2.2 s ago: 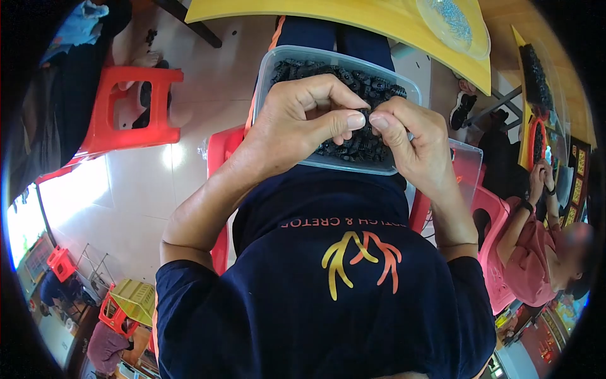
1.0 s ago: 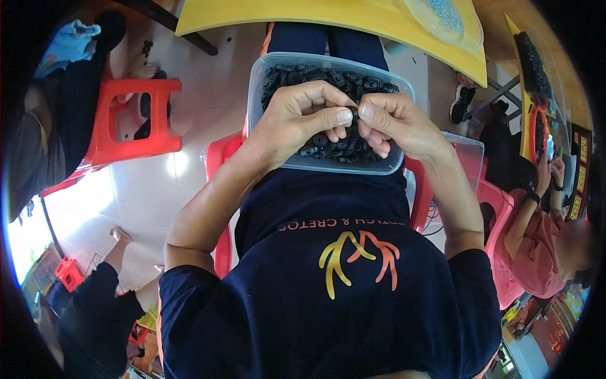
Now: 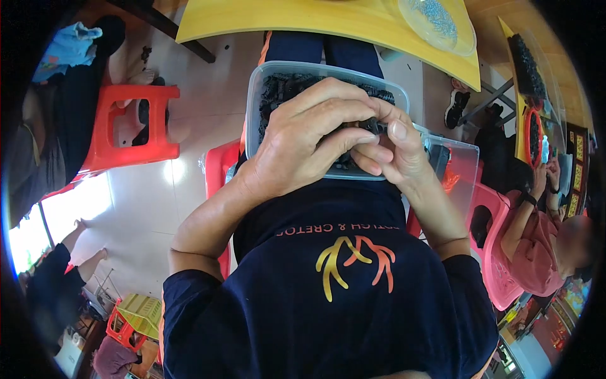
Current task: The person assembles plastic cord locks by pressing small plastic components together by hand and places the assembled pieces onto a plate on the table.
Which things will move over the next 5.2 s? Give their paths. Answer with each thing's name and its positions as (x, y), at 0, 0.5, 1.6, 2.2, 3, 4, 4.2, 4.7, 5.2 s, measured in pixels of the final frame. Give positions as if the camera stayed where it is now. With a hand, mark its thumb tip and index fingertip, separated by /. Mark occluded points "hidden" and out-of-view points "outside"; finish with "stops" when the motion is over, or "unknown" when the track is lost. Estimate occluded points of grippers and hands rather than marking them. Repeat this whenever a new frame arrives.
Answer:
black plastic cord lock: (370, 125) (365, 113) hidden hidden hidden hidden hidden hidden hidden
black plastic cord lock: hidden hidden hidden hidden (344, 104) (346, 162) (348, 129) (294, 21) hidden
left hand: (361, 134)/(370, 112) (357, 121)/(361, 100) outside outside (335, 111)/(336, 99) (333, 166)/(334, 158) (338, 129)/(340, 122) (284, 27)/(286, 24) outside
right hand: (389, 118)/(353, 114) (382, 113)/(370, 123) (351, 126)/(356, 122) (349, 110)/(338, 100) (353, 110)/(344, 105) (351, 167)/(368, 164) (354, 136)/(368, 139) (371, 98)/(373, 97) (344, 98)/(349, 89)

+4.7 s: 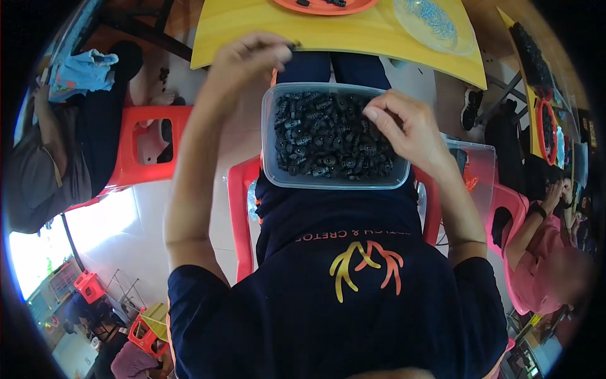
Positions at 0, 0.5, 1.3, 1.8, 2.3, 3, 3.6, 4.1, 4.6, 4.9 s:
black plastic cord lock: hidden (341, 105) (341, 113) (341, 127) (343, 163) hidden hidden hidden hidden hidden
black plastic cord lock: hidden hidden hidden hidden hidden hidden (317, 121) (331, 124) (330, 119) (329, 138)
left hand: (283, 53)/(286, 49) outside (330, 124)/(335, 105) (335, 137)/(340, 126) (333, 164)/(337, 159) unknown
right hand: (371, 112)/(374, 111) (349, 113)/(353, 104) (357, 117)/(339, 114) (343, 136)/(357, 127) (349, 163)/(365, 161) unknown

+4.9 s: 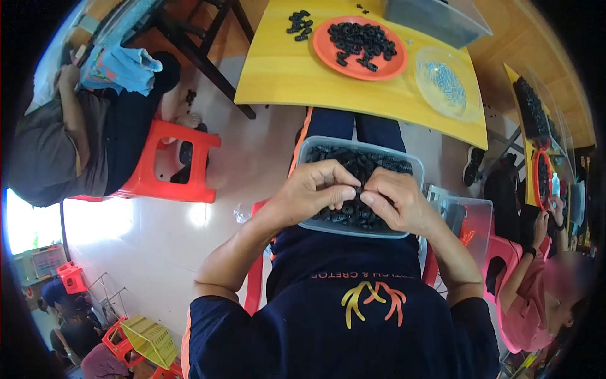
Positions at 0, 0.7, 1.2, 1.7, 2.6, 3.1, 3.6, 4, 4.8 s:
black plastic cord lock: hidden hidden (350, 173) (357, 174) (293, 96) hidden hidden hidden hidden
left hand: (351, 193)/(356, 187) (299, 47)/(292, 46) (295, 55)/(288, 47) (352, 178)/(356, 167) (288, 99)/(289, 93) (297, 42)/(290, 34) (285, 79)/(281, 69) (304, 127)/(305, 113) (343, 186)/(346, 173)
right hand: (364, 199)/(371, 195) (373, 169)/(370, 161) (355, 177)/(356, 167) (371, 174)/(359, 168) (372, 188)/(379, 187) (341, 181)/(334, 170) (336, 171)/(338, 164) (330, 169)/(328, 161) (353, 190)/(360, 181)

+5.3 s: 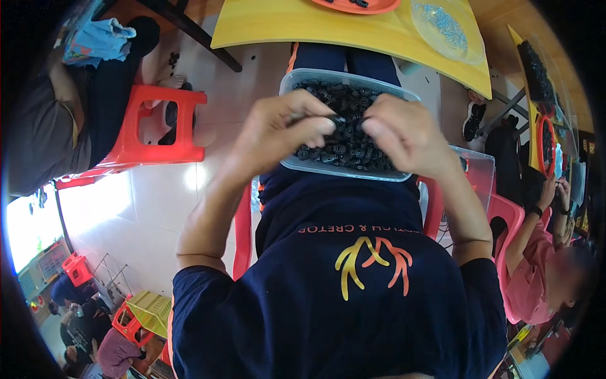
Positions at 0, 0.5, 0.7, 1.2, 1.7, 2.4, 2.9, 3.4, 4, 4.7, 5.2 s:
black plastic cord lock: (338, 122) (360, 112) (363, 113) (365, 117) (364, 121) (365, 132) (367, 134) (371, 136) (372, 131) (386, 124) (387, 124)
left hand: (327, 126)/(329, 119) (354, 115)/(362, 107) (356, 115)/(361, 107) (356, 118)/(359, 111) (356, 123)/(360, 115) (356, 133)/(359, 127) (361, 134)/(363, 128) (362, 138)/(365, 132) (371, 131)/(371, 127) (377, 135)/(386, 117) (374, 132)/(386, 114)
right hand: (372, 125)/(377, 122) (382, 112)/(374, 117) (379, 113)/(372, 119) (381, 118)/(370, 130) (382, 126)/(376, 139) (376, 137)/(384, 142) (378, 137)/(384, 147) (380, 143)/(388, 149) (380, 136)/(381, 146) (411, 113)/(370, 114) (411, 121)/(373, 116)

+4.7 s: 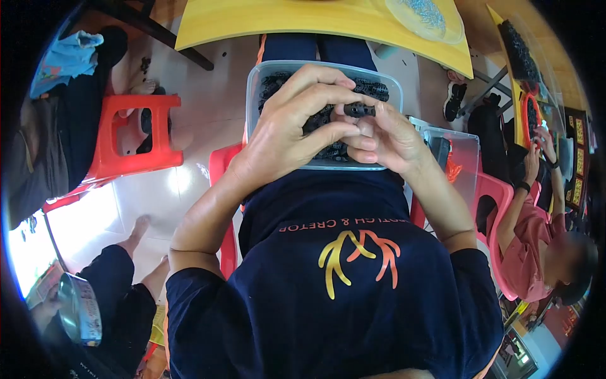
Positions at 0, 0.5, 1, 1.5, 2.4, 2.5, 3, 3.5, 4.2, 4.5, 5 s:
black plastic cord lock: (359, 110) (361, 110) (376, 138) (359, 122) (335, 78) (335, 70) outside outside stops
left hand: (348, 123)/(356, 103) (343, 120)/(355, 99) (374, 144)/(389, 124) (356, 130)/(358, 107) (331, 49)/(337, 44) (330, 36)/(335, 32) unknown
right hand: (384, 96)/(339, 101) (383, 105)/(342, 103) (399, 138)/(353, 121) (370, 118)/(376, 123) (347, 44)/(359, 58) (349, 30)/(358, 42) (361, 31)/(365, 37) (364, 53)/(369, 53) (360, 57)/(364, 56) (357, 57)/(362, 55) (355, 59)/(360, 56)

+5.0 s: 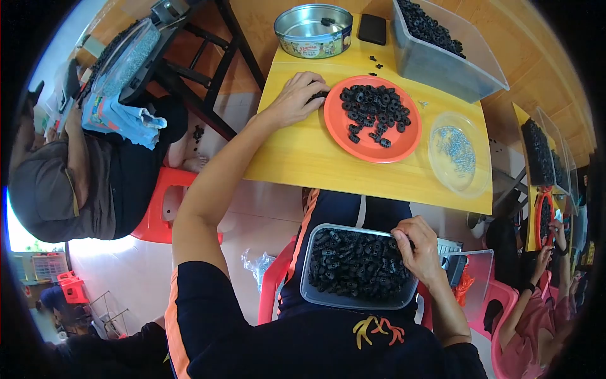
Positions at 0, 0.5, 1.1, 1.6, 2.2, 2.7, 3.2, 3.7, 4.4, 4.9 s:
handful of black cord locks: (318, 96) (314, 101) (287, 130) (277, 137) (251, 131) hidden hidden hidden (229, 102) (289, 21)
round metal cookie tin: (313, 30) (313, 30) (313, 30) (313, 30) (313, 30) (313, 30) (313, 30) (313, 30) (313, 30) (323, 40)
left hand: (321, 100)/(327, 90) (316, 106)/(318, 98) (296, 132)/(299, 125) (255, 99)/(266, 89) (223, 131)/(244, 113) (221, 135)/(229, 119) (226, 133)/(234, 121) (207, 139)/(214, 129) (215, 93)/(217, 87) (260, 10)/(285, 4)
right hand: (396, 234)/(401, 231) (393, 225)/(395, 220) (287, 171)/(296, 122) (260, 159)/(280, 103) (245, 139)/(246, 119) (222, 133)/(226, 120) (227, 137)/(228, 125) (195, 144)/(196, 141) (260, 39)/(265, 29) (323, 58)/(326, 47)

